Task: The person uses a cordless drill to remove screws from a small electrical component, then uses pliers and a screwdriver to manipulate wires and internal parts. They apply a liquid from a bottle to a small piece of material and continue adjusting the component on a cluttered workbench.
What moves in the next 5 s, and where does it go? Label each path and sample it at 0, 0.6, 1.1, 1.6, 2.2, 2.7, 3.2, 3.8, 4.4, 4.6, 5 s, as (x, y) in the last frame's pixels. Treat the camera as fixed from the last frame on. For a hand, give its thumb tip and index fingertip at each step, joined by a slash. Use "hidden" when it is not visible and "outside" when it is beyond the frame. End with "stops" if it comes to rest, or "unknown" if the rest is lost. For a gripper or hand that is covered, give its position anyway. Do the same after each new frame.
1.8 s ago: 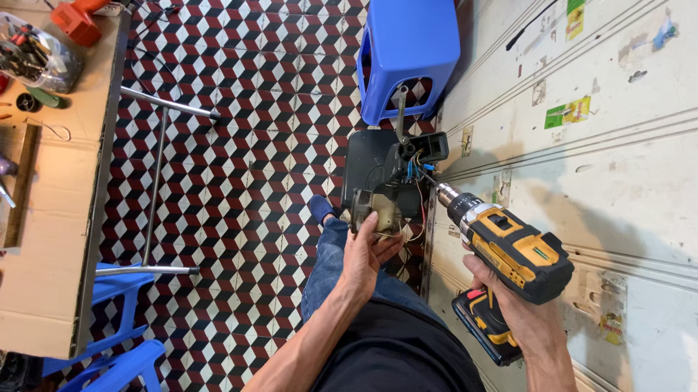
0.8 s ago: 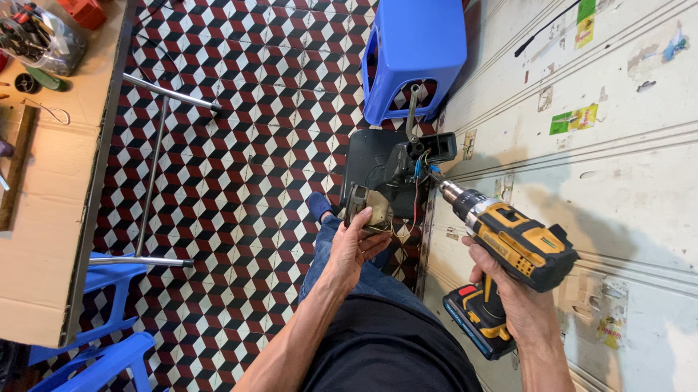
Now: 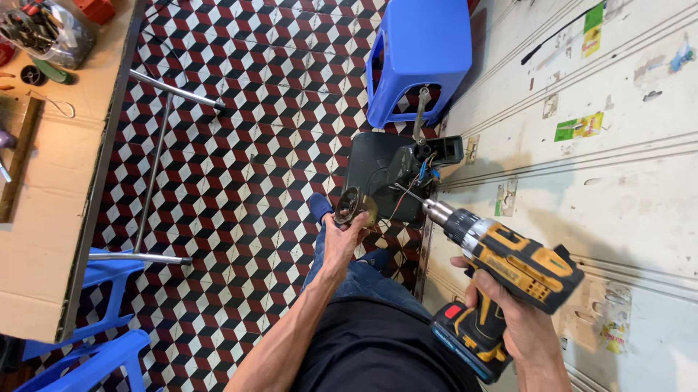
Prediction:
yellow and black cordless drill: (506, 272) (486, 264) (483, 268) (498, 271) (503, 275) (499, 271) (508, 273) (488, 260) (462, 268) (458, 268) (456, 277)
metal fan motor housing: (354, 208) (368, 227) (365, 245) (309, 241) (301, 225) (315, 193) (303, 121) (309, 194) (344, 201) (345, 197) (339, 198)
left hand: (364, 215)/(344, 214) (375, 231)/(366, 232) (368, 255)/(357, 248) (307, 253)/(318, 246) (298, 236)/(312, 230) (307, 205)/(327, 207) (294, 133)/(313, 138) (305, 193)/(317, 204) (339, 193)/(352, 211) (341, 187)/(351, 206) (327, 186)/(341, 207)
right hand: (481, 271)/(478, 246) (458, 260)/(462, 242) (453, 260)/(457, 242) (463, 261)/(469, 242) (466, 263)/(469, 246) (461, 261)/(462, 244) (469, 263)/(470, 248) (458, 259)/(462, 243) (438, 273)/(445, 257) (433, 277)/(439, 260) (430, 286)/(433, 268)

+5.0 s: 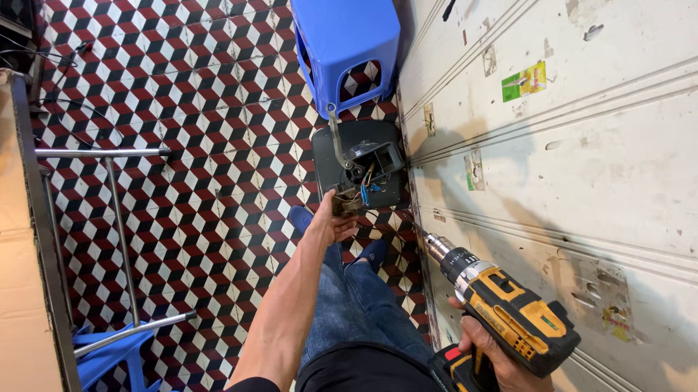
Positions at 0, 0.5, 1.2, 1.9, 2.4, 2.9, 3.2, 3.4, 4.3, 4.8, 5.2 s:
yellow and black cordless drill: (508, 316) (436, 347) outside outside outside outside outside stops
metal fan motor housing: (347, 201) (409, 321) stops
left hand: (332, 189)/(350, 210) (331, 268)/(332, 268) outside outside outside outside outside outside outside outside outside
right hand: (469, 317)/(470, 293) (399, 340)/(401, 317) outside outside outside outside outside (18, 338)/(38, 319) (73, 288)/(70, 260) outside (8, 343)/(1, 335)

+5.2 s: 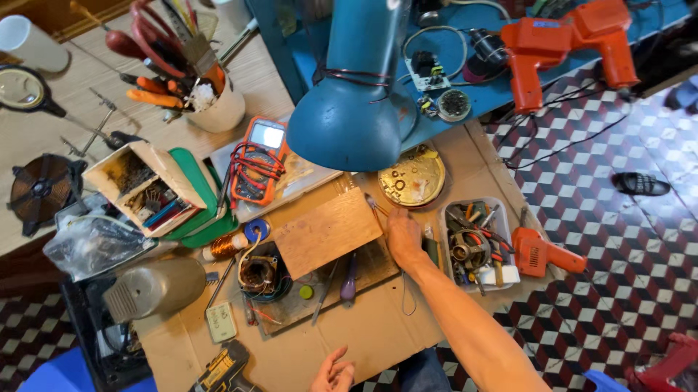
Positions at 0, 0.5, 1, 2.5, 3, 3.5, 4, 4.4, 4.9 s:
orange-handled cutting pliers: (377, 209) (436, 368) outside outside outside outside outside outside outside
left hand: (354, 359)/(344, 341) (424, 340)/(425, 333) outside outside outside outside outside outside outside
right hand: (394, 229)/(395, 220) (445, 382)/(449, 373) outside outside outside outside outside outside outside

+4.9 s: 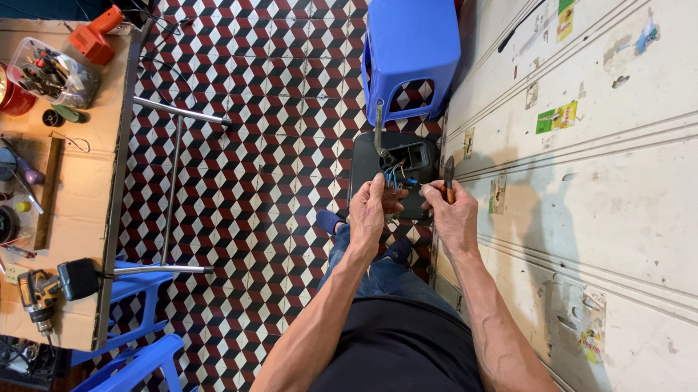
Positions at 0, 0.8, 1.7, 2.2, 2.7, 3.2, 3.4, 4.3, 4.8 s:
orange-handled cutting pliers: (449, 185) (446, 183) (448, 181) (443, 179) (447, 178) (451, 173) (453, 174) (465, 217) (444, 207)
wire bundle with blue connectors: (398, 180) (396, 178) (401, 171) (405, 168) (405, 170) (406, 174) (408, 173) (423, 181) (412, 172)
left hand: (378, 177)/(392, 190) (388, 179)/(390, 183) (405, 185)/(406, 182) (409, 182)/(411, 179) (409, 184)/(408, 181) (412, 193)/(406, 192) (410, 191)/(408, 196) (416, 185)/(416, 185) (410, 181)/(412, 180)
right hand: (426, 188)/(425, 188) (422, 187)/(422, 185) (426, 181)/(421, 179) (419, 178)/(415, 176) (425, 176)/(424, 179) (431, 175)/(431, 178) (432, 176)/(431, 179) (448, 231)/(441, 232) (440, 213)/(438, 209)

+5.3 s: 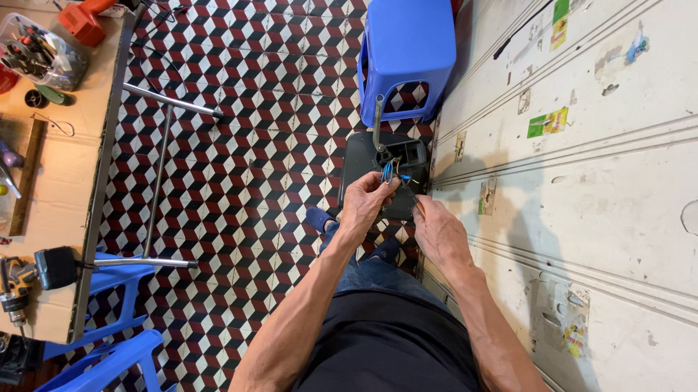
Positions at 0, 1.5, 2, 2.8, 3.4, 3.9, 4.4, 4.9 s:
right hand: (415, 211)/(416, 203) (420, 203)/(422, 199) (416, 199)/(420, 199) (419, 200)/(418, 196) (421, 199)/(424, 195) (419, 198)/(429, 202) (424, 194)/(426, 189) (419, 201)/(426, 193)

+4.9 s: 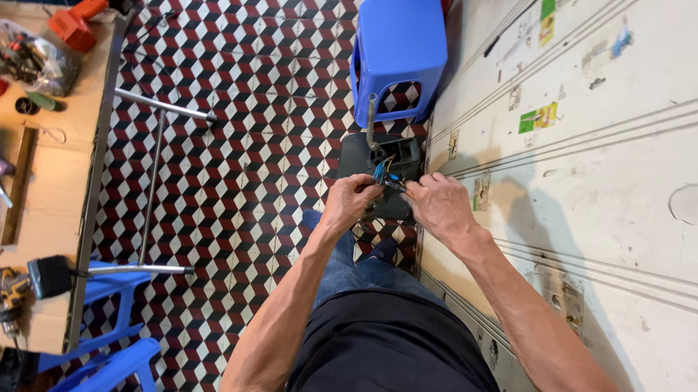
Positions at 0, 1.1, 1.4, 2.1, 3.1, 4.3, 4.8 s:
metal fan motor housing: hidden hidden (353, 227) hidden outside outside outside
orange-handled cutting pliers: (401, 188) (390, 194) (392, 226) hidden hidden hidden hidden
wire bundle with blue connectors: (384, 172) (367, 176) (389, 177) (389, 177) hidden hidden hidden
left hand: (379, 187)/(380, 183) (364, 194)/(365, 192) (352, 198)/(355, 193) (120, 279)/(147, 255) outside outside outside
right hand: (405, 199)/(412, 190) (387, 202)/(404, 202) (383, 230)/(393, 222) (206, 279)/(207, 267) (17, 225)/(24, 233) outside outside

